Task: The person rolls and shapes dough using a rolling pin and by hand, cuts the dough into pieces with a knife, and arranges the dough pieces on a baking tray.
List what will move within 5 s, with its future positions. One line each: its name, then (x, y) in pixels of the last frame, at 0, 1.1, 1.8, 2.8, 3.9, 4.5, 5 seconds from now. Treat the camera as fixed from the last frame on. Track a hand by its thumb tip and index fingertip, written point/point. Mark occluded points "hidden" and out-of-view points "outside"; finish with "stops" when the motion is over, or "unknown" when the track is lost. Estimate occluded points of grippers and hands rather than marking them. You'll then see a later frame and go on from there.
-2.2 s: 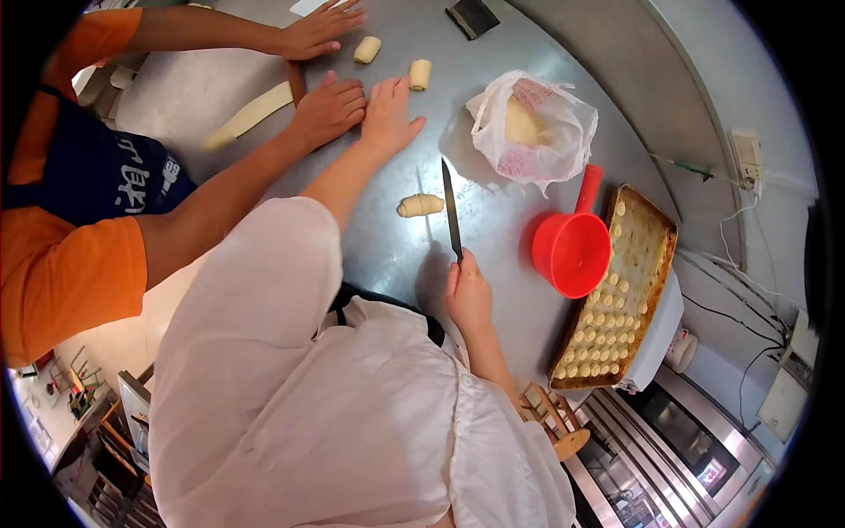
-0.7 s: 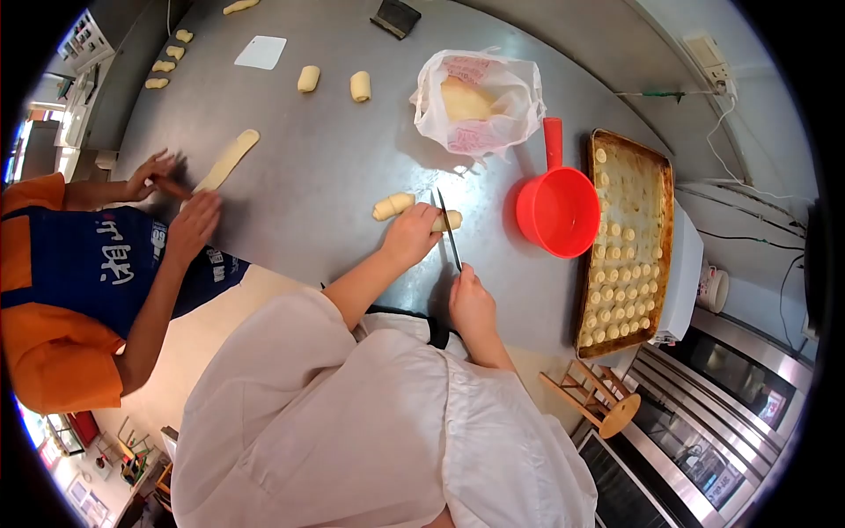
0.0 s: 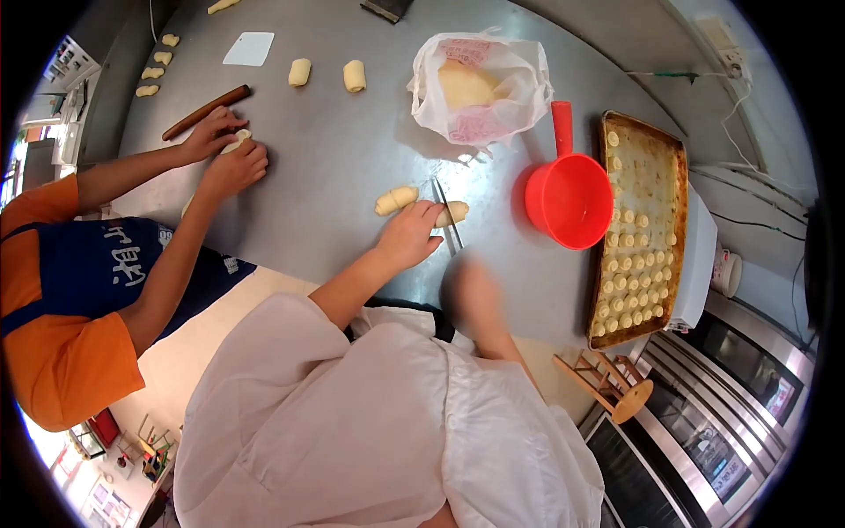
steel kitchen knife: (450, 222) (439, 242) (364, 245) (391, 241) (434, 257) (420, 262) (422, 259)
rolled dough piece: (354, 77) (354, 167) (352, 227) stops
rolled dough piece: (300, 73) (300, 73) (300, 73) (300, 73) (410, 245) stops
left hand: (441, 240)/(444, 210) (356, 178)/(348, 151) (350, 242)/(338, 223) (309, 116)/(288, 95) (413, 263)/(410, 229) (406, 260)/(400, 240) (406, 260)/(400, 241)
right hand: (459, 279)/(464, 269) (460, 279)/(459, 264) (386, 285)/(390, 272) (400, 291)/(403, 275) (444, 304)/(450, 292) (435, 305)/(442, 300) (437, 302)/(442, 293)

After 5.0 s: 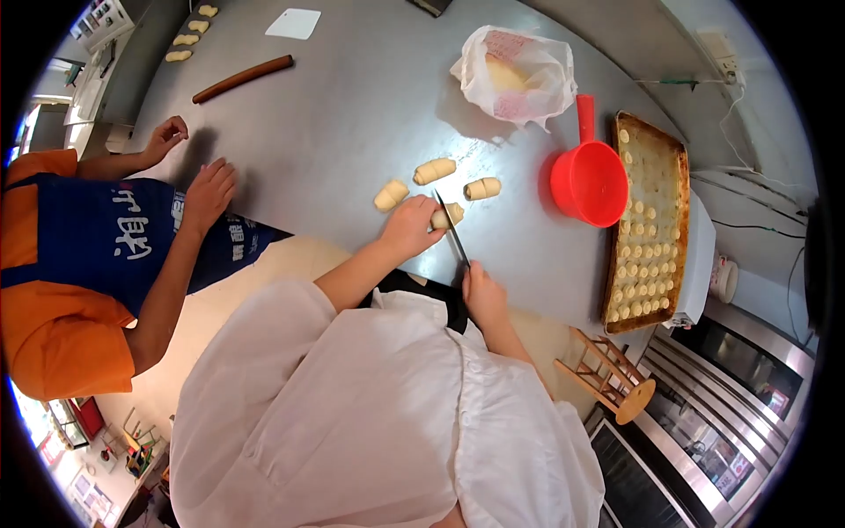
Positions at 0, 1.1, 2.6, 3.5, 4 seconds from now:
steel kitchen knife: (454, 234) (540, 240) stops
rolled dough piece: (446, 216) (445, 219) (549, 211) (559, 146) hidden
left hand: (442, 230)/(439, 210) (440, 230)/(436, 212) (543, 206)/(549, 200) (558, 156)/(559, 132) (487, 76)/(487, 66)
right hand: (469, 276)/(473, 268) (461, 226)/(458, 213) (610, 196)/(617, 183) (617, 201)/(622, 188) (510, 74)/(507, 69)

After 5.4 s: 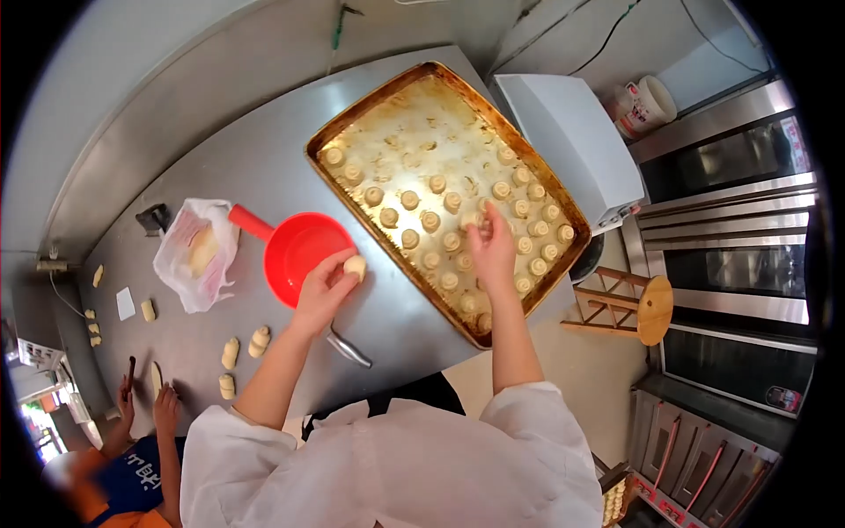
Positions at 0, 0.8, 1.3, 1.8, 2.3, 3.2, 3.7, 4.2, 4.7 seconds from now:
rolled dough piece: (259, 342) (259, 342) (259, 342) (259, 342) (259, 349) (271, 337) (273, 328) (264, 328) (188, 250)
cut half of dough roll: (471, 220) (475, 179) hidden hidden hidden hidden hidden hidden hidden
cut half of dough roll: hidden hidden hidden hidden hidden (305, 249) (262, 332) (277, 274) (197, 241)
left hand: (354, 274)/(354, 253) (459, 170)/(467, 160) (420, 237)/(423, 204) (265, 366)/(241, 352) (261, 358)/(250, 350) (260, 349)/(264, 326) (254, 340)/(262, 319) (249, 338)/(258, 317) (183, 263)/(178, 249)
right hand: (471, 227)/(484, 209) (467, 188)/(477, 170) (464, 187)/(474, 162) (280, 353)/(268, 341) (262, 355)/(255, 342) (297, 263)/(287, 251) (254, 349)/(239, 331) (266, 294)/(253, 275) (194, 243)/(188, 236)

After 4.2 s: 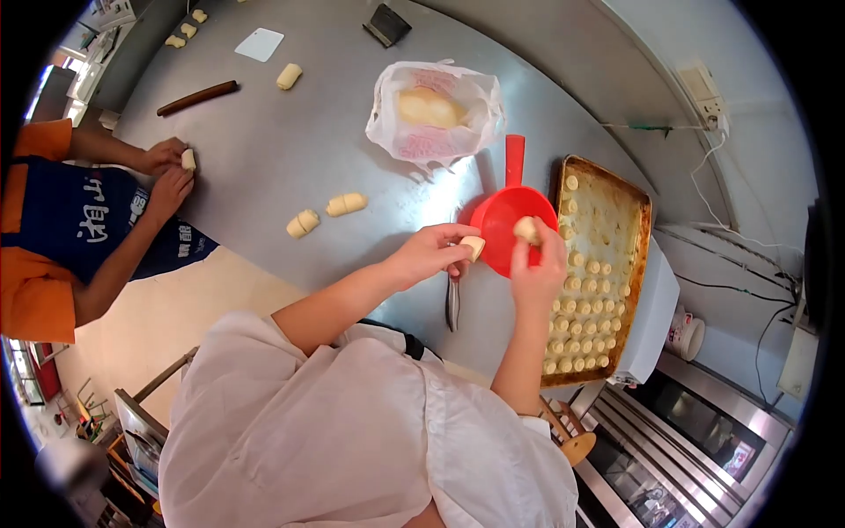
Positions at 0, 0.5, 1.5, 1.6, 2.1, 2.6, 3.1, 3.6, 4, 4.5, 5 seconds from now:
long rolled dough piece: (346, 203) (346, 203) (346, 203) (346, 203) (346, 203) (346, 203) (346, 203) (346, 203) (346, 203) (346, 210) (369, 237)
rolled dough piece: (471, 247) (436, 100) (500, 226) (518, 244) (621, 267) (616, 270) hidden hidden hidden hidden hidden
cut half of dough roll: (527, 230) (450, 104) (566, 268) (583, 289) (616, 287) (628, 290) (628, 290) hidden hidden hidden hidden
left hand: (471, 248)/(479, 236) (429, 104)/(434, 88) (508, 220)/(511, 223) (527, 237)/(529, 238) (627, 276)/(628, 263) (617, 274)/(624, 271) (618, 285)/(631, 275) (465, 343)/(488, 330) (334, 240)/(327, 210) (335, 224)/(339, 208) (367, 243)/(374, 222)
right hand: (524, 239)/(537, 221) (459, 107)/(457, 95) (580, 283)/(573, 268) (595, 300)/(594, 288) (620, 290)/(628, 286) (622, 295)/(632, 290) (641, 309)/(649, 301) (540, 319)/(547, 305) (406, 268)/(406, 252) (351, 219)/(352, 200) (387, 252)/(398, 230)

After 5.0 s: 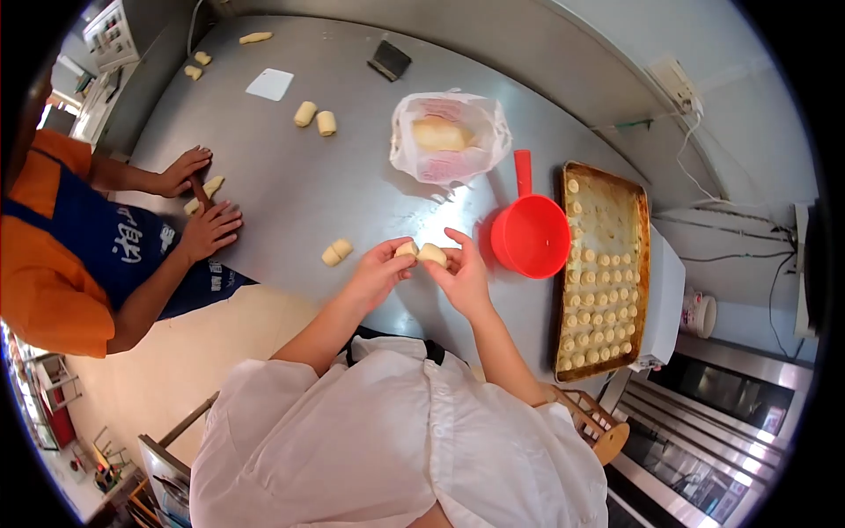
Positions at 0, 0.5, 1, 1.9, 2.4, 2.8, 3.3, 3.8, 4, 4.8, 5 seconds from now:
long rolled dough piece: (409, 252) (454, 251) (480, 251) (524, 230) (509, 215) (497, 204) (482, 189) (467, 248) (422, 259) (515, 250) (581, 255)
cut half of dough roll: (433, 256) (530, 231) (539, 233) (552, 244) (547, 231) (543, 221) (538, 206) (517, 168) (539, 187) (600, 254) (634, 286)
left hand: (409, 257)/(411, 239) (453, 250)/(460, 242) (474, 243)/(483, 242) (523, 235)/(526, 218) (439, 124)/(443, 114) (437, 121)/(439, 119) (473, 178)/(484, 182) (462, 240)/(469, 238) (415, 255)/(421, 247) (521, 250)/(522, 237) (583, 260)/(592, 234)
right hand: (430, 262)/(436, 242) (532, 233)/(533, 220) (537, 238)/(540, 227) (552, 246)/(558, 233) (459, 126)/(458, 117) (463, 133)/(462, 120) (551, 208)/(534, 200) (516, 171)/(519, 154) (459, 127)/(458, 112) (611, 259)/(600, 249) (636, 285)/(635, 280)

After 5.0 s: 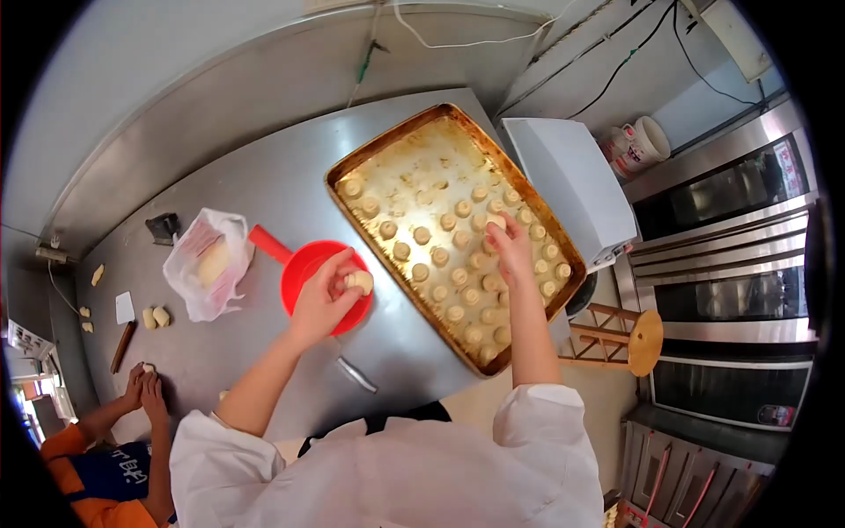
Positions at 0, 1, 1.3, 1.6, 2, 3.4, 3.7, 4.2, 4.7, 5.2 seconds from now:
long rolled dough piece: (359, 281) (486, 159) hidden hidden hidden hidden hidden hidden hidden hidden
rolled dough piece: (227, 402) (227, 402) (227, 402) (227, 402) (227, 402) (232, 428) (249, 408) (225, 381) (190, 312) (230, 325)
cut half of dough roll: (495, 224) (501, 175) hidden hidden hidden hidden hidden hidden hidden hidden
cut half of dough roll: hidden hidden hidden hidden hidden hidden hidden (197, 284) (224, 276) (306, 276)
left hand: (358, 290)/(352, 252) (488, 165)/(487, 151) (478, 182)/(474, 156) (397, 342)/(402, 324) (266, 404)/(245, 390) (232, 439)/(219, 415) (245, 418)/(243, 403) (216, 383)/(223, 375) (190, 319)/(182, 301) (216, 330)/(227, 315)
right hand: (493, 223)/(495, 214) (495, 190)/(505, 169) (517, 202)/(527, 182) (466, 272)/(469, 254) (356, 379)/(351, 362) (233, 437)/(225, 417) (252, 414)/(249, 398) (198, 287)/(193, 272) (225, 278)/(223, 268) (306, 276)/(308, 263)

